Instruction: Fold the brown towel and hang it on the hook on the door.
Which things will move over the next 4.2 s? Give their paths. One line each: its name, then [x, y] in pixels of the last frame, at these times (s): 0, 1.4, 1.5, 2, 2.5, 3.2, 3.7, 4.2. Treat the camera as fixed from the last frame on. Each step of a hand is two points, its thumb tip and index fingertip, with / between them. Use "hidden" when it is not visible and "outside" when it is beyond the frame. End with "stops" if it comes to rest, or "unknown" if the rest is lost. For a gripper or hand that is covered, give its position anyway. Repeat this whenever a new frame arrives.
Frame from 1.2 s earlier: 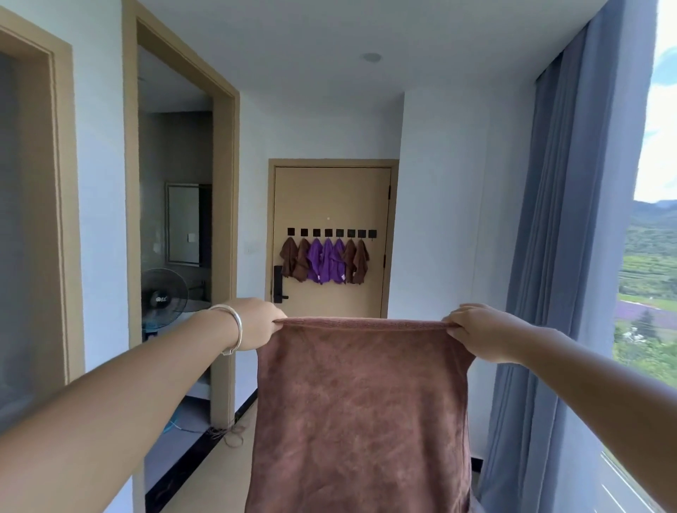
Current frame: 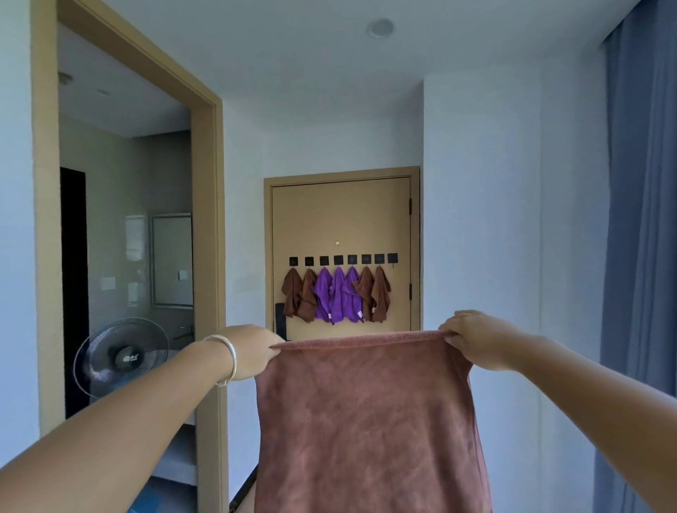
brown towel: [370, 428] [353, 324] [354, 322] [368, 305] [370, 299] [381, 289] [390, 281] [388, 290]
left hand: [280, 342]/[271, 362] [316, 293]/[318, 300] [319, 292]/[321, 300] [339, 279]/[339, 283] [347, 271]/[349, 270] [368, 270]/[373, 270] [378, 265]/[382, 263] [385, 275]/[390, 271]
right hand: [446, 330]/[442, 339] [388, 288]/[387, 294] [388, 288]/[387, 294] [396, 275]/[394, 278] [397, 271]/[396, 273] [402, 270]/[396, 272] [401, 265]/[398, 257] [391, 282]/[393, 282]

